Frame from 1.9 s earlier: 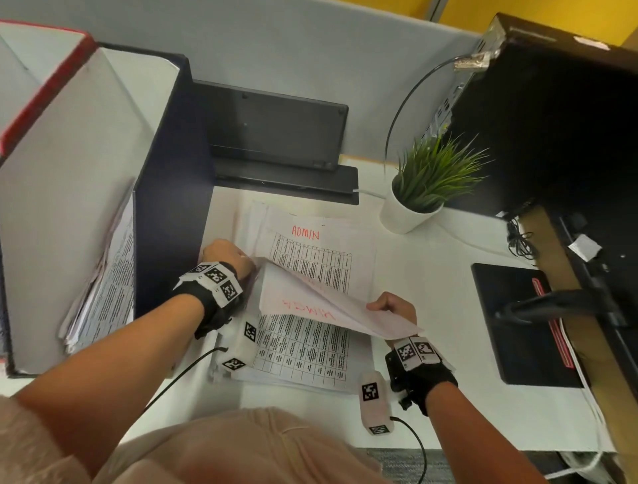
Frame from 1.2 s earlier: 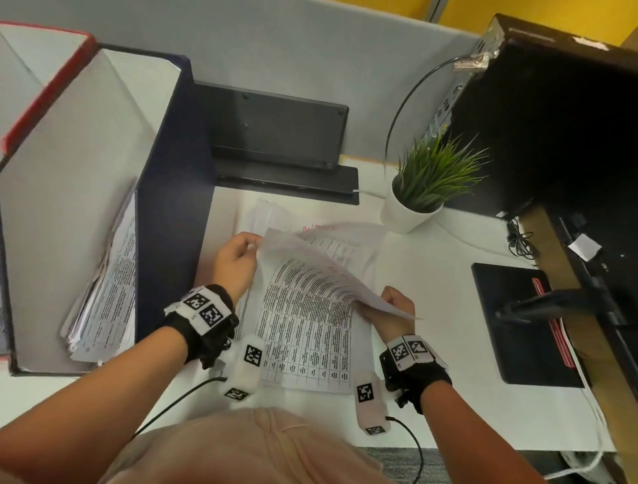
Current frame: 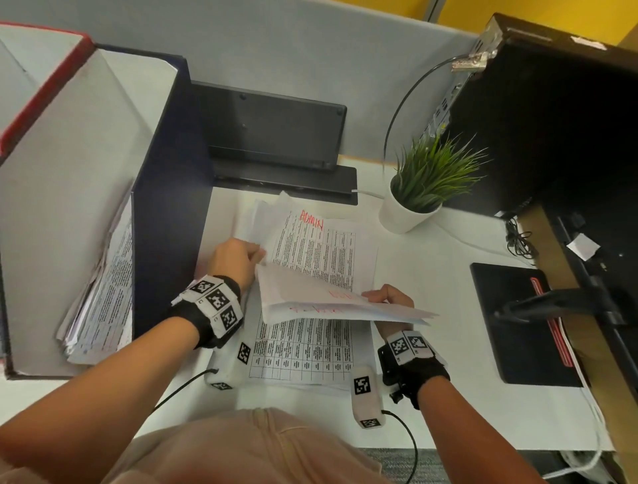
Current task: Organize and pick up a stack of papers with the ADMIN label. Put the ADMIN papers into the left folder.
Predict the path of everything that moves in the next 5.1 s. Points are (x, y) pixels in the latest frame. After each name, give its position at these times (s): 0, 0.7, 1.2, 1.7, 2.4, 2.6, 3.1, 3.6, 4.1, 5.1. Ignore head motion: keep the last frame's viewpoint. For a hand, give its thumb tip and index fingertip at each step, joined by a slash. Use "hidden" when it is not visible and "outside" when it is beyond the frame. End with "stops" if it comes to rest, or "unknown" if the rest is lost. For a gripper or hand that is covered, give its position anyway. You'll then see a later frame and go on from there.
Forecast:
ADMIN-labeled paper stack: (315, 309) (314, 310) (317, 317) (318, 305) (328, 283) (332, 279) (339, 228) (324, 235) (275, 150) (123, 237)
left hand: (260, 249)/(262, 256) (247, 241)/(262, 242) (267, 264)/(257, 268) (257, 252)/(274, 254) (287, 242)/(284, 240) (288, 257)/(289, 242) (296, 220)/(288, 195) (299, 249)/(287, 239) (224, 177)/(213, 180) (104, 255)/(98, 250)
right hand: (371, 304)/(370, 300) (362, 302)/(367, 302) (370, 309)/(372, 308) (363, 299)/(378, 298) (367, 273)/(380, 280) (374, 266)/(380, 261) (374, 219)/(398, 204) (349, 249)/(365, 237) (351, 215)/(363, 200) (342, 306)/(371, 278)

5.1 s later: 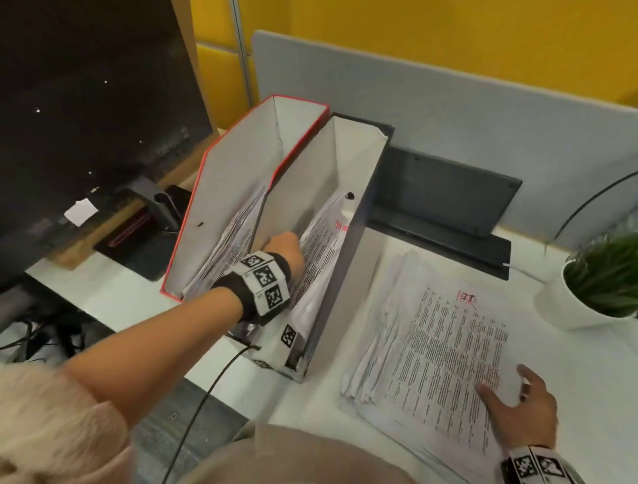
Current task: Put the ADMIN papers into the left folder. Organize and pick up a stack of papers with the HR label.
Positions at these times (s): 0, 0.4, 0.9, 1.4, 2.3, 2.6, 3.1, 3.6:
ADMIN-labeled paper stack: (319, 254) (318, 265) (299, 289) stops
HR-labeled paper stack: (449, 369) (449, 369) (449, 369) (449, 369) (457, 368) (461, 367) (464, 372) (463, 377)
left hand: (294, 263)/(289, 257) (292, 263)/(292, 261) (420, 194)/(437, 182) (409, 318)/(393, 319) (412, 308)/(415, 309) (409, 313)/(420, 305) (396, 293)/(399, 307) (391, 305)/(390, 311)
right hand: (475, 385)/(517, 367) (475, 386)/(515, 366) (472, 386)/(523, 369) (467, 384)/(518, 367) (486, 377)/(509, 362) (494, 373)/(530, 362) (504, 385)/(517, 390) (514, 400)/(528, 405)

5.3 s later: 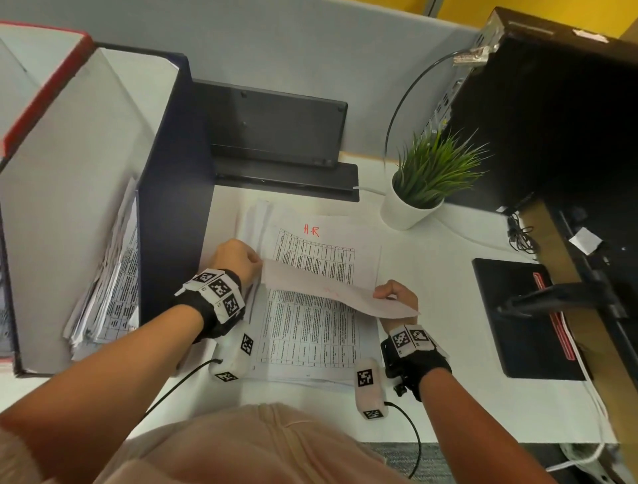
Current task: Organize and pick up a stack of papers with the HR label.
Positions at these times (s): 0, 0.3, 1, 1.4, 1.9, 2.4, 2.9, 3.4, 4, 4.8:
left hand: (255, 259)/(259, 265) (260, 245)/(271, 242) (265, 253)/(256, 263) (257, 260)/(262, 264) (260, 246)/(273, 245) (254, 252)/(271, 253) (285, 260)/(266, 266) (268, 241)/(272, 234) (256, 257)/(270, 257) (280, 254)/(275, 257)
right hand: (376, 296)/(378, 288) (365, 291)/(383, 297) (378, 304)/(382, 306) (371, 304)/(374, 295) (368, 296)/(388, 303) (397, 301)/(398, 296) (365, 289)/(378, 298) (363, 292)/(380, 294) (366, 292)/(397, 267) (357, 291)/(377, 298)

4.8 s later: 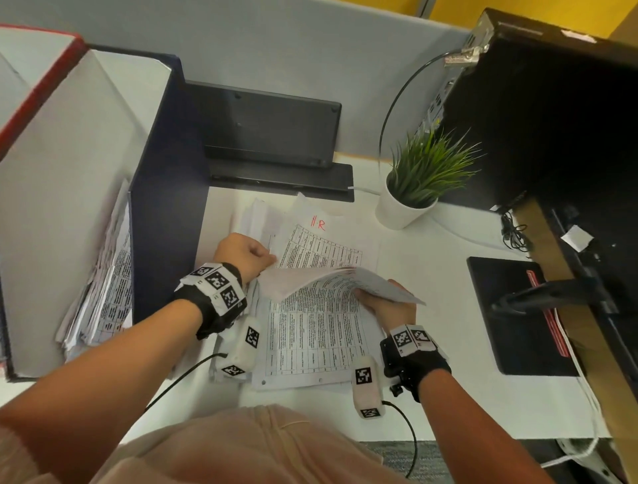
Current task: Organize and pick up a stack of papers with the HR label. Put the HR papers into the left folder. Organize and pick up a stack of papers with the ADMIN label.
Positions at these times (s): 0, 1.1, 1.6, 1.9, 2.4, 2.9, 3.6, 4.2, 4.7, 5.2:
HR-labeled paper stack: (319, 307) (339, 238) (333, 220) (324, 226) (174, 139) outside (7, 225) outside outside hidden
left hand: (275, 255)/(270, 258) (290, 233)/(290, 213) (284, 218)/(281, 199) (291, 239)/(285, 230) (134, 152)/(117, 156) outside (19, 270)/(6, 242) (108, 100)/(122, 87) (265, 269)/(249, 274) (259, 265)/(246, 275)
right hand: (352, 291)/(372, 297) (390, 228)/(398, 218) (371, 218)/(387, 204) (352, 239)/(367, 227) (351, 236)/(355, 222) (329, 290)/(358, 270) (329, 305)/(365, 273) (330, 304)/(364, 272) (326, 308)/(358, 275) (335, 301)/(351, 269)

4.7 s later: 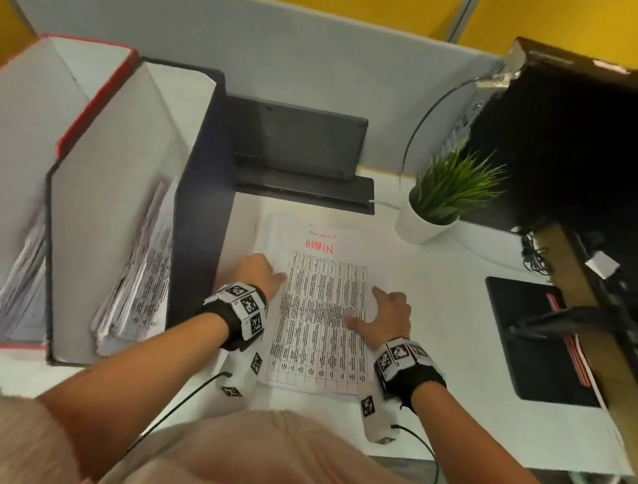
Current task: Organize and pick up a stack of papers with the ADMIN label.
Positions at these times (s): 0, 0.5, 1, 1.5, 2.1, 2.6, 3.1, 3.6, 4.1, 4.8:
ADMIN-labeled paper stack: (319, 314) (319, 314) (320, 315) (322, 315) (321, 316) (323, 311) (327, 319) (326, 317) (327, 306) (330, 324)
left hand: (286, 275)/(271, 279) (280, 271)/(269, 279) (272, 262)/(281, 254) (260, 261)/(258, 267) (260, 258)/(264, 259) (275, 245)/(285, 235) (271, 248)/(275, 244) (271, 261)/(271, 266) (273, 247)/(289, 241) (289, 256)/(274, 264)
right hand: (343, 318)/(376, 287) (353, 312)/(369, 281) (371, 300)/(372, 294) (372, 314)/(377, 307) (367, 307)/(384, 307) (372, 305)/(392, 306) (383, 303)/(390, 311) (388, 310)/(393, 302) (390, 298)/(401, 297) (391, 311)/(394, 305)

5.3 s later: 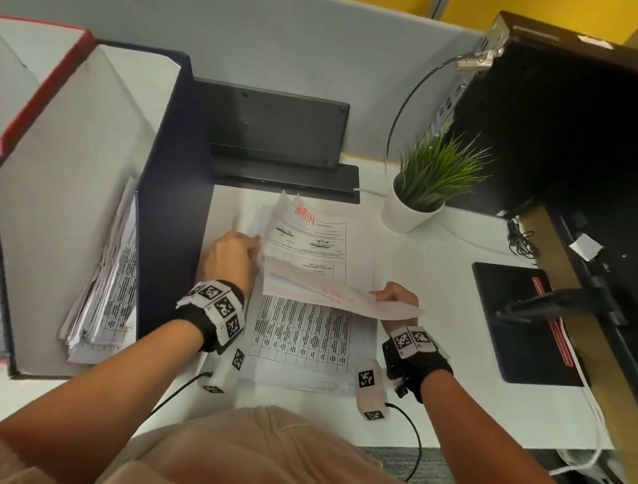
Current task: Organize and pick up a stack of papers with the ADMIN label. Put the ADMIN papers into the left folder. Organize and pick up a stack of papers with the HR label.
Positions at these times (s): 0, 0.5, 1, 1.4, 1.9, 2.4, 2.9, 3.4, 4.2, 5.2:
ADMIN-labeled paper stack: (311, 311) (314, 306) (316, 320) (318, 313) (318, 309) (330, 258) (335, 231) (331, 204) (99, 185) (132, 241)
left hand: (255, 244)/(257, 244) (262, 250)/(276, 251) (281, 255)/(260, 263) (265, 247)/(262, 259) (265, 256)/(280, 260) (299, 235)/(295, 231) (292, 233)/(289, 213) (283, 222)/(279, 217) (43, 195)/outside (102, 162)/(112, 137)
right hand: (379, 303)/(384, 303) (361, 290)/(385, 263) (376, 303)/(378, 298) (377, 294)/(378, 293) (363, 285)/(369, 275) (373, 242)/(383, 239) (368, 226)/(387, 211) (357, 225)/(376, 211) (347, 294)/(369, 272) (345, 309)/(369, 277)

